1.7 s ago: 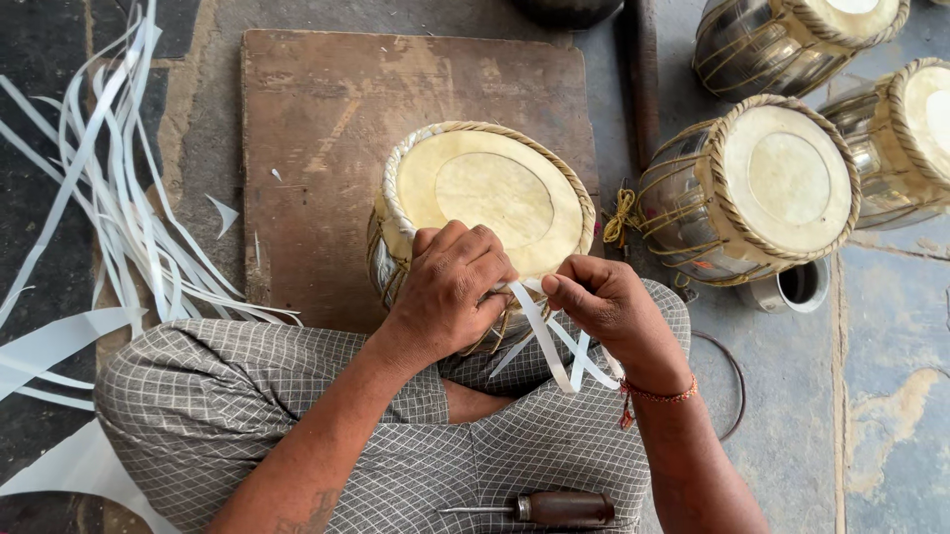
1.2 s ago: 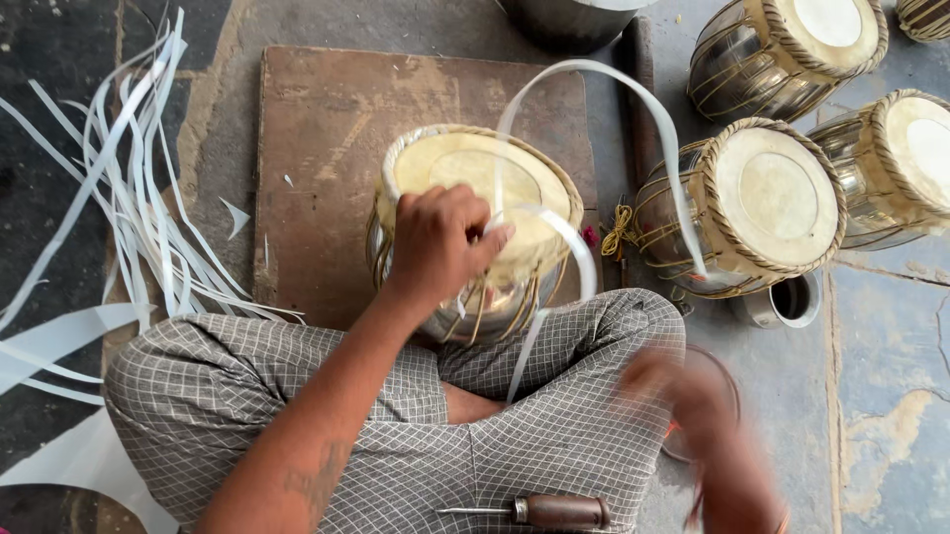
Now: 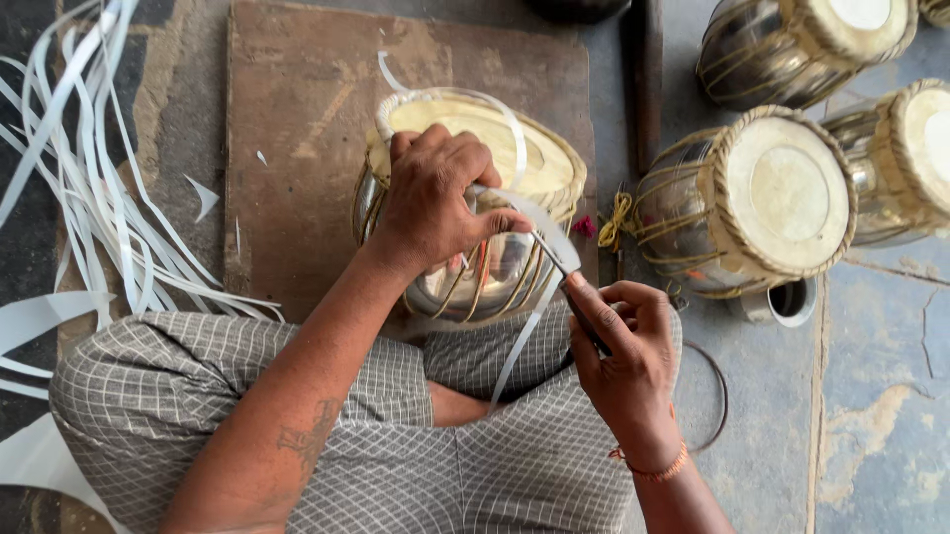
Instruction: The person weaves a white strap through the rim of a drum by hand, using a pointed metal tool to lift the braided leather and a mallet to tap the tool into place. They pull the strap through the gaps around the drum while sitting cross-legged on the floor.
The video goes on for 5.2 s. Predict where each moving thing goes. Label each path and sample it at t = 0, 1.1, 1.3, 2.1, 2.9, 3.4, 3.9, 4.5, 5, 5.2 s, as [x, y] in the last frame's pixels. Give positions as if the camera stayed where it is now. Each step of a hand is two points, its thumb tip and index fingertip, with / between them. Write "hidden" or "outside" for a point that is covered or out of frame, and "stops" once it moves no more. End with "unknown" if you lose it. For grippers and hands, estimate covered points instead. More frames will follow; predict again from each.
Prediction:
metal tabla drum with cream head and partly white-wrapped rim: [475, 205] [474, 220] [481, 228] [480, 221] [482, 224] [479, 226] [477, 226] [478, 226] [465, 201] [457, 209]
long white strap: [537, 220] [512, 282] [524, 294] [473, 187] [417, 235] [422, 224] [407, 226] [438, 251] [464, 96] [451, 124]
pointed metal awl with wooden handle: [579, 304] [506, 344] [522, 361] [528, 359] [528, 359] [528, 359] [528, 359] [513, 359] [537, 371] [482, 498]
left hand: [535, 240]/[486, 192] [504, 263]/[488, 243] [508, 262]/[497, 258] [508, 259]/[501, 254] [510, 293]/[513, 277] [498, 272]/[489, 265] [493, 273]/[482, 268] [511, 284]/[498, 275] [490, 190]/[476, 170] [483, 211]/[479, 198]
right hand: [573, 321]/[575, 280] [536, 357]/[556, 328] [540, 341]/[545, 311] [508, 273]/[499, 211] [511, 299]/[515, 284] [549, 291]/[550, 286] [540, 307]/[540, 304] [482, 378]/[505, 331] [509, 391]/[523, 340] [507, 479]/[495, 456]

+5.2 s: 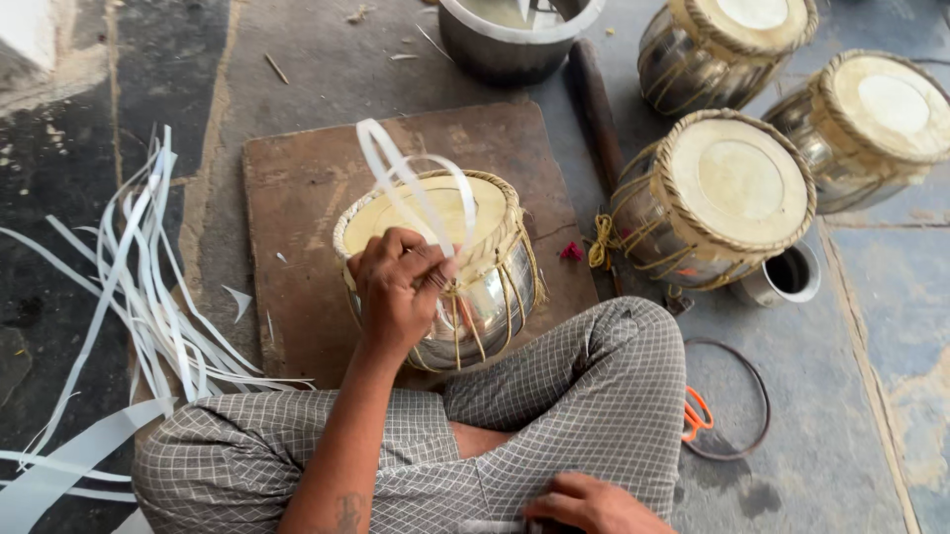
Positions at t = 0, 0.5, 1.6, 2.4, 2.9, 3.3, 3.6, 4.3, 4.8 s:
long white strap: [416, 200] [481, 298] [479, 296] [491, 323] [557, 366] [555, 371] [505, 332] [507, 332] [493, 322]
pointed metal awl with wooden handle: [512, 527] [572, 510] [572, 510] [572, 510] [641, 406] [687, 336] [539, 343] [542, 345] [528, 330]
left hand: [458, 264]/[453, 253] [470, 283]/[477, 266] [468, 284]/[460, 271] [488, 288]/[470, 267] [472, 271]/[456, 244] [469, 276]/[448, 256] [482, 292]/[446, 260] [494, 294]/[450, 260] [483, 280]/[436, 259]
right hand: [544, 511]/[527, 489] [555, 400]/[575, 402] [486, 311]/[503, 309] [504, 379]/[512, 350] [645, 494]/[623, 454] [704, 378]/[706, 326] [547, 368]/[541, 320] [549, 378]/[548, 324] [532, 354]/[533, 310]

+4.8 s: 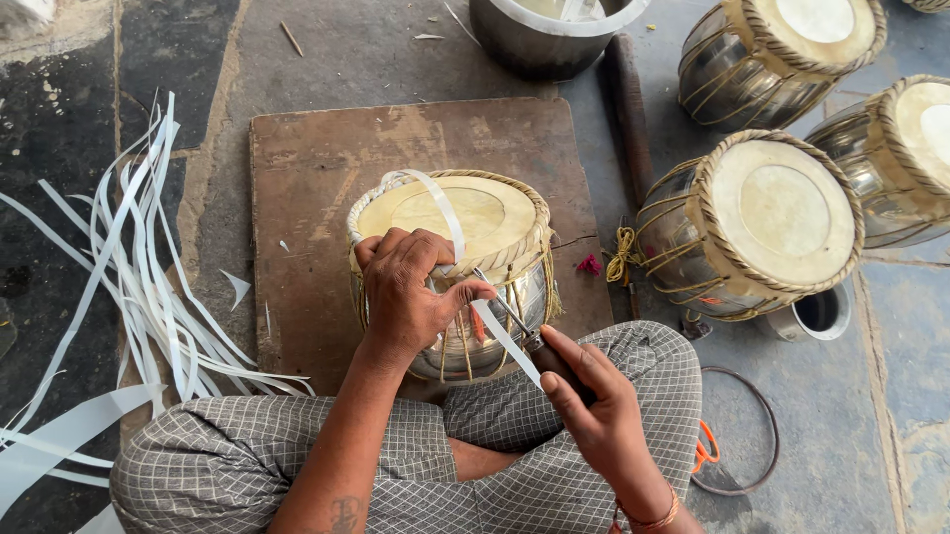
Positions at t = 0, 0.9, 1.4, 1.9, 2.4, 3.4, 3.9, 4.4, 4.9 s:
metal tabla drum with cream head and partly white-wrapped rim: [451, 270] [457, 271] [467, 295] [465, 297] [471, 289] stops
long white strap: [506, 341] [475, 266] [493, 299] [630, 418] [472, 279] [434, 274] [431, 264] [432, 267] [434, 252]
pointed metal awl with wooden handle: [543, 356] [509, 363] [525, 407] [525, 407] [525, 407] [525, 407] [515, 400] [511, 398] [516, 429]
left hand: [499, 295]/[450, 267] [492, 288]/[470, 281] [495, 337]/[497, 335] [495, 326]/[488, 325] [487, 316]/[495, 290] [508, 353]/[508, 332] [499, 326]/[491, 320] [496, 323]/[488, 318] [509, 338]/[494, 325]
right hand: [543, 377]/[548, 329] [496, 383]/[515, 321] [568, 343]/[527, 349] outside/[788, 532] [504, 313]/[495, 270] [509, 356]/[511, 341] [516, 397]/[532, 385] [497, 411]/[515, 386] [498, 422]/[493, 392]

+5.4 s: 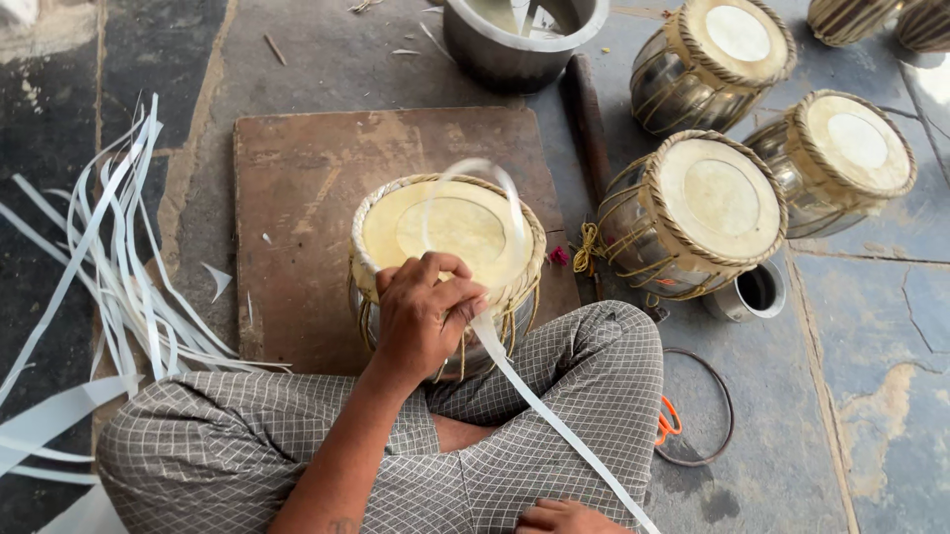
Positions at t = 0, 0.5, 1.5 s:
long white strap: [490, 319] [488, 345] [521, 378]
left hand: [486, 303]/[480, 293] [475, 319]/[471, 302] [485, 331]/[481, 315]
right hand: [524, 527]/[514, 513] [520, 407]/[543, 409] [495, 336]/[507, 344]

